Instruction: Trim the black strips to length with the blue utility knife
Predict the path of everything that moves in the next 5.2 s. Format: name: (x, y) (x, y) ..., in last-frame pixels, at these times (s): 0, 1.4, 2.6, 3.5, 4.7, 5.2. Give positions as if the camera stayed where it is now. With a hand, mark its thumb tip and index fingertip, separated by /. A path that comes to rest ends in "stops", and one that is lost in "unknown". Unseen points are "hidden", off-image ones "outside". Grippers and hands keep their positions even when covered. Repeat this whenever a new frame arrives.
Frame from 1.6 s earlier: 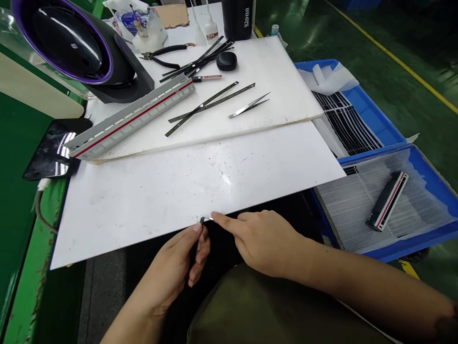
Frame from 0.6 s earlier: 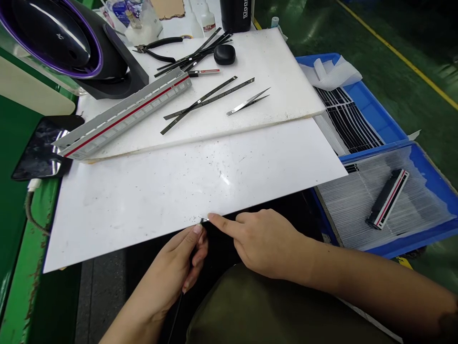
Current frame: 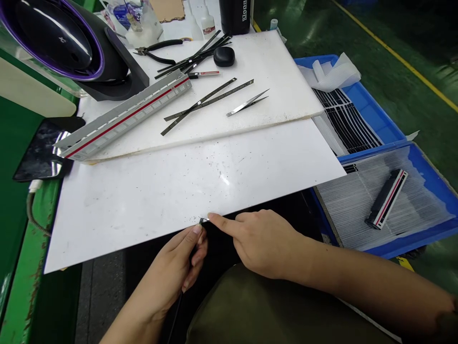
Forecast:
blue utility knife: (206, 220) (207, 220) (207, 223) (227, 235) (254, 172) (257, 163)
thin black strip: (190, 264) (188, 271) (191, 283) (184, 287) hidden hidden
right hand: (237, 235)/(210, 215) (238, 235)/(211, 216) (228, 255)/(210, 220) (232, 251)/(208, 219) (264, 187)/(249, 158) (267, 179)/(252, 148)

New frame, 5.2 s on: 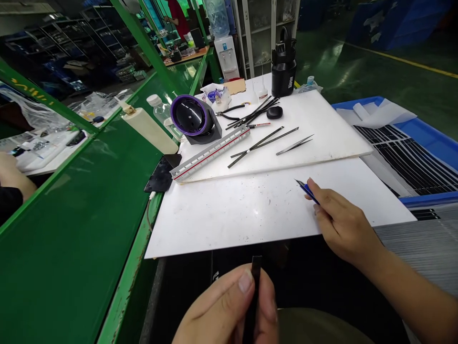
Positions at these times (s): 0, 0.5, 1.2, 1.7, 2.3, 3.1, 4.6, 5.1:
blue utility knife: (310, 193) (300, 200) (267, 242) (266, 242) (265, 242) (265, 242) (285, 191) (274, 240)
thin black strip: hidden hidden (250, 244) (252, 242) (252, 242) (253, 241) (250, 285) (244, 287)
right hand: (319, 208)/(306, 181) (316, 218)/(299, 187) (291, 260)/(266, 235) (289, 259)/(264, 235) (287, 260)/(263, 235) (288, 263)/(265, 236) (308, 204)/(286, 183) (306, 267)/(273, 233)

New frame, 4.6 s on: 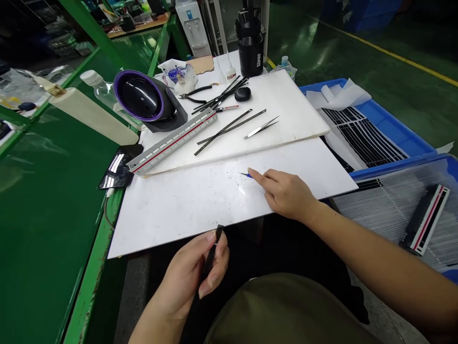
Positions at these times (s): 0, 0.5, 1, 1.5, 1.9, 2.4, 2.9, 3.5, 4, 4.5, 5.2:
blue utility knife: (250, 176) (239, 222) (234, 223) (232, 222) (232, 222) (233, 221) (233, 221) (233, 221) (235, 222) (245, 226) (243, 230)
thin black strip: (208, 268) (209, 270) (205, 278) (204, 277) (205, 277) (205, 277) (206, 276) (206, 276) (207, 278) (207, 278) (200, 278)
left hand: (219, 230)/(220, 256) (221, 226)/(227, 245) (224, 225)/(222, 246) (223, 226)/(221, 248) (223, 225)/(221, 249) (222, 226)/(221, 249) (223, 225)/(222, 249) (224, 225)/(222, 251) (224, 227)/(222, 250) (223, 227)/(222, 249) (219, 228)/(216, 250)
right hand: (270, 186)/(250, 168) (267, 242)/(239, 216) (261, 241)/(235, 217) (260, 241)/(232, 217) (258, 243)/(232, 218) (258, 239)/(232, 215) (258, 241)/(232, 216) (256, 241)/(232, 217) (255, 241)/(233, 217) (254, 244)/(233, 217) (254, 249)/(231, 220)

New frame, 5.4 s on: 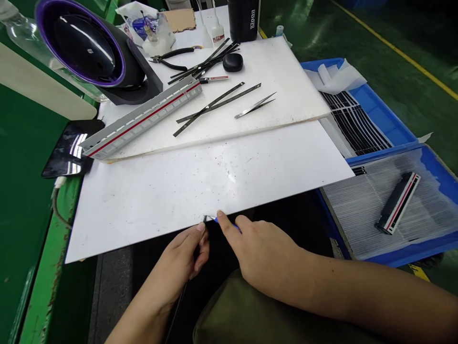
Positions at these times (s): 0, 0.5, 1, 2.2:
blue utility knife: (233, 226) (230, 226) (256, 156) (256, 163)
thin black strip: (187, 282) (182, 284) (184, 257) (257, 187)
left hand: (208, 223)/(204, 249) (204, 224)/(200, 251) (194, 218)/(199, 249) (100, 140)/(91, 127)
right hand: (245, 246)/(218, 214) (241, 246)/(217, 215) (261, 166)/(238, 151) (328, 151)/(320, 152)

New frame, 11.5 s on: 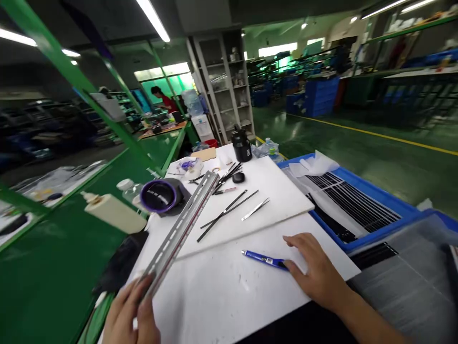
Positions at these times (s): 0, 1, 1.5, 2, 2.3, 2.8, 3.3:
grey model train shell with red stripe: (179, 234) (185, 222) stops
left hand: (146, 293)/(150, 275) (161, 255)/(153, 239) outside/(217, 285) outside/(284, 337) outside outside outside/(252, 341)
right hand: (293, 259)/(288, 237) (288, 257)/(281, 247) (292, 256)/(286, 245) (291, 258)/(284, 248) stops

